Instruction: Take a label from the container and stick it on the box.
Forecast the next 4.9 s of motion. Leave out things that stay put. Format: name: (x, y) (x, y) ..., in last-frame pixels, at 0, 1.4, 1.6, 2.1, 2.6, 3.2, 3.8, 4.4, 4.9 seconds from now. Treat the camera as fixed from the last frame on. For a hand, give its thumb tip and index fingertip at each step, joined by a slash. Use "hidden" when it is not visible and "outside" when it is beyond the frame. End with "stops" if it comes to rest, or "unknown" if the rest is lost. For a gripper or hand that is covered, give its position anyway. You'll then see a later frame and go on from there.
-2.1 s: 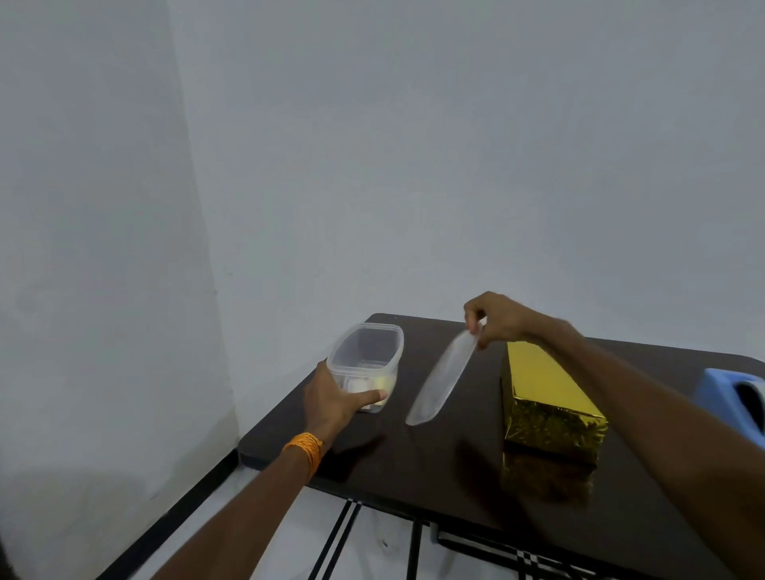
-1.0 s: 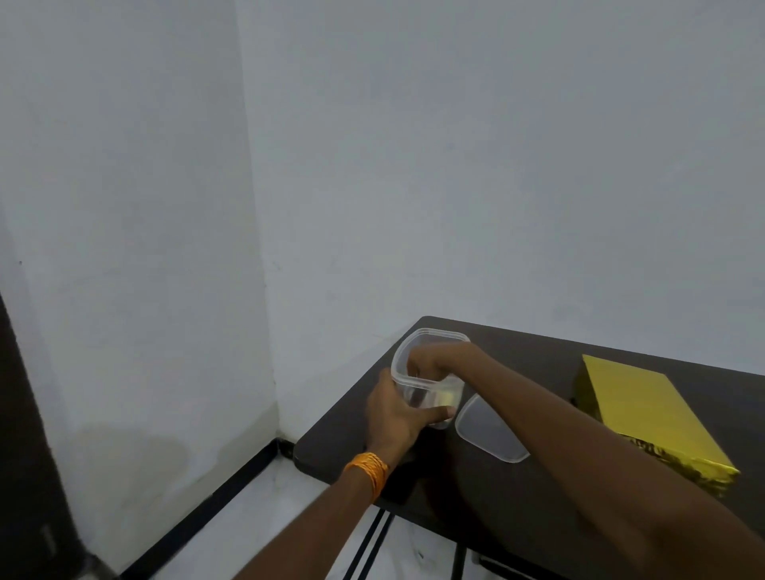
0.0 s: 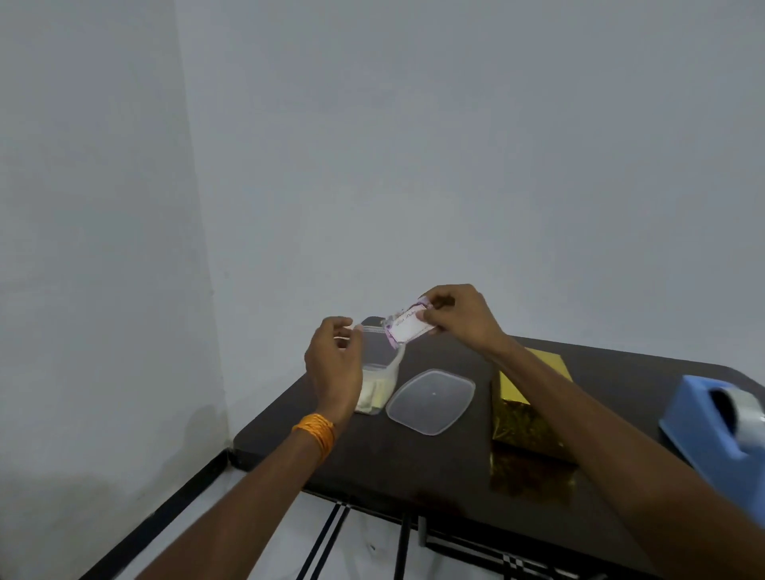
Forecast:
white label with purple floral border: (409, 324) (568, 393) (569, 387) (567, 383) (567, 391) (573, 400) (574, 405) (581, 411) (582, 414)
pale yellow backing paper: hidden hidden (582, 364) (576, 365) (586, 370) (587, 380) (577, 407) (582, 413) (583, 415)
left hand: (356, 326)/(353, 325) (563, 376)/(566, 375) (559, 375)/(566, 377) (557, 377)/(563, 378) (560, 381)/(565, 380) (568, 388)/(569, 386) (570, 391)/(573, 390) (576, 401)/(576, 396) (576, 403)/(578, 398)
right hand: (422, 313)/(419, 307) (574, 380)/(568, 375) (574, 378)/(569, 373) (573, 380)/(566, 377) (576, 383)/(570, 384) (582, 389)/(576, 386) (581, 393)/(577, 391) (587, 398)/(581, 396) (586, 401)/(581, 400)

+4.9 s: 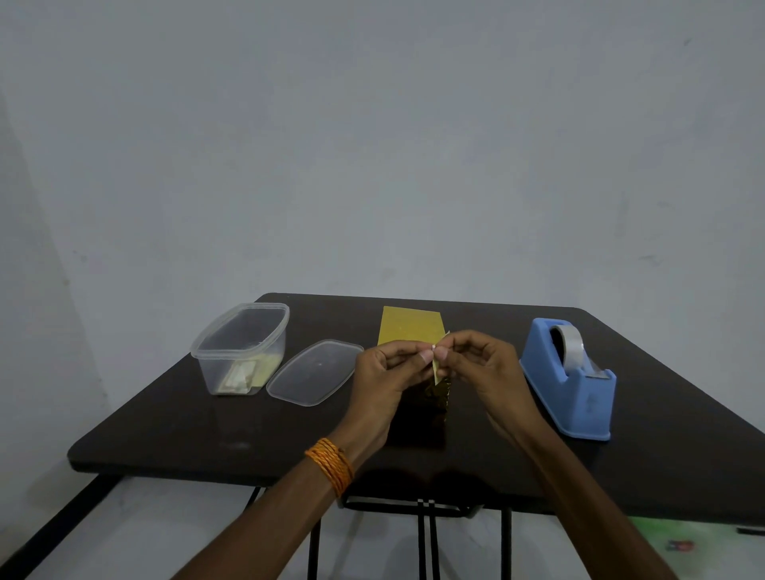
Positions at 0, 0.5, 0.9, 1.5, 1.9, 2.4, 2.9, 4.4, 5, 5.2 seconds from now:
white label with purple floral border: (435, 364) (437, 366) (441, 366) (442, 361) (443, 359) (444, 365) (444, 369) (437, 372) (437, 379) (439, 380)
left hand: (430, 354)/(433, 349) (433, 351)/(436, 356) (433, 353)/(439, 356) (435, 353)/(443, 357) (440, 357)/(444, 352) (440, 362)/(445, 357) (439, 360)/(443, 354) (434, 366)/(436, 361) (439, 369)/(442, 365) (438, 366)/(443, 364)
right hand: (439, 351)/(435, 351) (440, 359)/(439, 356) (446, 356)/(442, 356) (443, 362)/(444, 353) (450, 362)/(446, 350) (451, 367)/(448, 354) (450, 368)/(445, 353) (446, 370)/(437, 363) (449, 369)/(440, 367) (449, 370)/(441, 368)

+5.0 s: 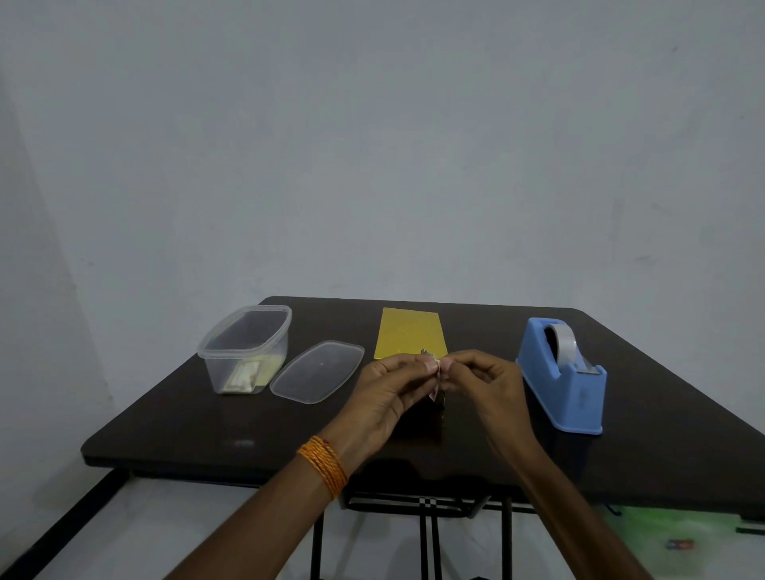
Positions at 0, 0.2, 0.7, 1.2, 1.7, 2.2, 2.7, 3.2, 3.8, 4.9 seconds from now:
white label with purple floral border: (433, 374) (435, 375) (432, 371) (337, 338) (306, 320) (346, 322) (416, 342) (420, 336) (417, 284) (410, 280)
pale yellow backing paper: hidden hidden hidden (402, 345) (342, 417) (353, 423) stops
left hand: (435, 365)/(438, 361) (434, 363)/(439, 360) (432, 360)/(434, 362) (308, 337)/(309, 339) (288, 327)/(285, 324) (327, 326)/(327, 325) (386, 368)/(393, 344) (371, 328)/(368, 308) (397, 276)/(392, 264) (390, 278)/(391, 282)
right hand: (444, 365)/(436, 363) (445, 366)/(437, 364) (441, 364)/(436, 368) (439, 350)/(429, 360) (376, 396)/(374, 408) (401, 381)/(393, 382) (434, 327)/(430, 333) (446, 321)/(444, 323) (446, 297)/(450, 294) (432, 283)/(433, 290)

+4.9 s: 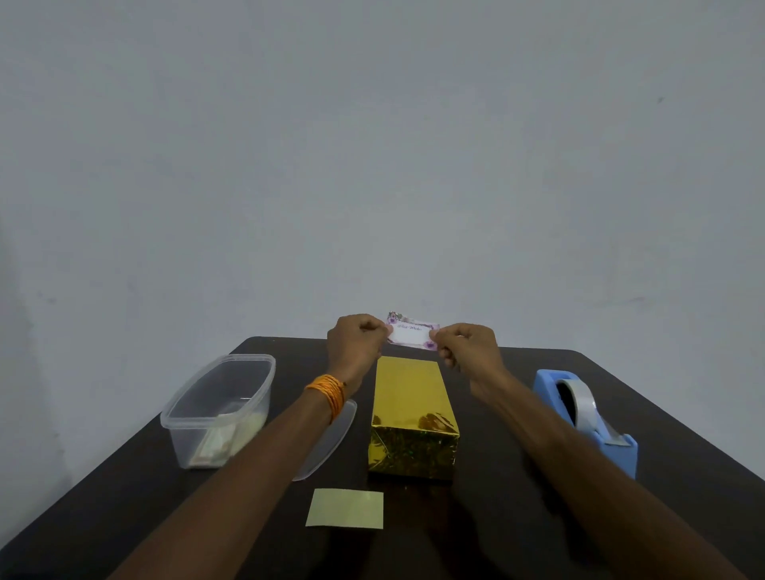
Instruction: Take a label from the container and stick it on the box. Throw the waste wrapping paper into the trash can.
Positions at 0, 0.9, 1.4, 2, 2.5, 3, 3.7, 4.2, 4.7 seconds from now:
clear plastic lid: (327, 440) (327, 440) (327, 440) (327, 440) (327, 440) (327, 440) (327, 440) (275, 448) (234, 343)
white label with purple floral border: (411, 332) (406, 368) (405, 372) (405, 371) (405, 371) (406, 371) (417, 367) stops
left hand: (387, 326)/(388, 331) (390, 360)/(384, 359) (388, 362)/(391, 359) (388, 364)/(391, 362) (408, 362)/(395, 369) (378, 366)/(387, 364) (309, 373)/(302, 376) (308, 396)/(301, 395) (261, 288)/(275, 298)
right hand: (433, 332)/(434, 340) (423, 362)/(428, 373) (420, 364)/(421, 361) (419, 368)/(421, 360) (408, 363)/(424, 367) (433, 371)/(426, 369) (345, 340)/(348, 332) (310, 385)/(334, 387) (349, 295)/(340, 295)

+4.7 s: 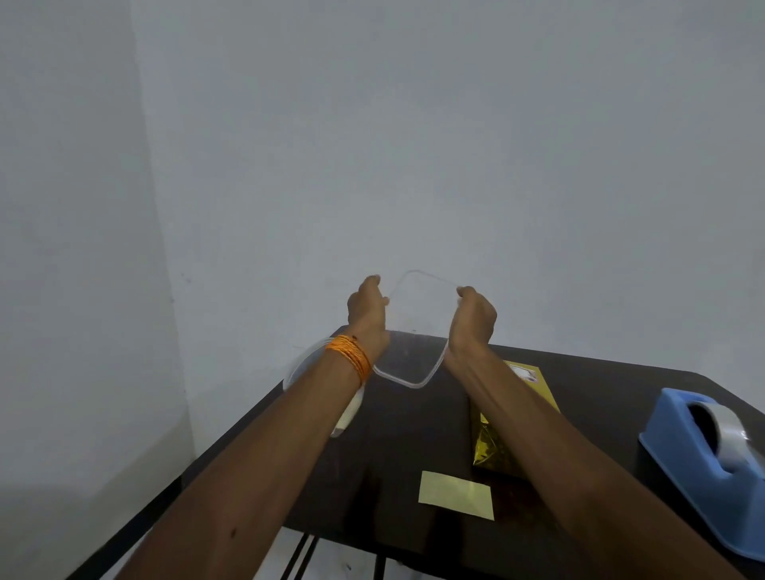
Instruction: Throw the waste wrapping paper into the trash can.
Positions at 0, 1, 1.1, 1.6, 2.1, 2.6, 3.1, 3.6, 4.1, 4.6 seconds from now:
clear plastic container: (343, 413) (343, 413) (343, 413) (343, 413) (324, 403) (324, 403) (325, 400) (328, 392) (336, 378) (352, 354)
clear plastic lid: (417, 328) (323, 349) (323, 352) (326, 361) (328, 363) (325, 362) (327, 360) (331, 357) (338, 351) (354, 330)
left hand: (378, 281)/(388, 291) (290, 359)/(292, 349) (290, 358)/(292, 348) (289, 361)/(298, 358) (292, 355)/(295, 348) (295, 358)/(293, 354) (301, 345)/(311, 344) (299, 339)/(306, 343) (328, 408)/(317, 374) (341, 372)/(336, 346)
right hand: (460, 293)/(449, 293) (352, 359)/(357, 364) (354, 361)/(359, 368) (355, 368)/(363, 370) (354, 363)/(364, 358) (341, 364)/(360, 347) (342, 353)/(351, 353) (346, 352)/(357, 346) (329, 408)/(347, 376) (353, 374)/(357, 366)

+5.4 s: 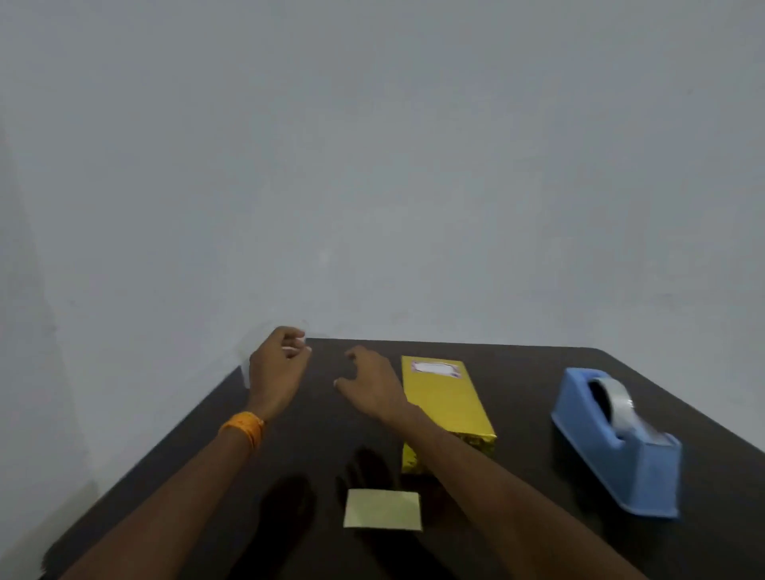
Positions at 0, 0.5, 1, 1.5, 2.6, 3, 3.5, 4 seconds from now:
white label with purple floral border: (436, 370) (436, 370) (436, 370) (436, 370) (436, 370) (436, 370) (455, 373) (438, 348)
gold wrapped box: (446, 407) (446, 407) (446, 407) (446, 407) (446, 407) (460, 417) (456, 417) (439, 384)
blue tape dispenser: (617, 438) (617, 438) (622, 436) (691, 434) (732, 436) stops
left hand: (304, 352)/(303, 340) (538, 367)/(536, 355) (609, 424)/(604, 434) (696, 433)/(669, 431) (622, 379)/(622, 368) (431, 381)/(420, 387) (433, 405)/(442, 409) (424, 369)/(424, 373)
right hand: (339, 381)/(350, 358) (562, 368)/(576, 341) (619, 442)/(640, 442) (698, 438)/(722, 457) (661, 396)/(670, 378) (496, 394)/(506, 378) (469, 408)/(479, 405) (452, 371)/(466, 366)

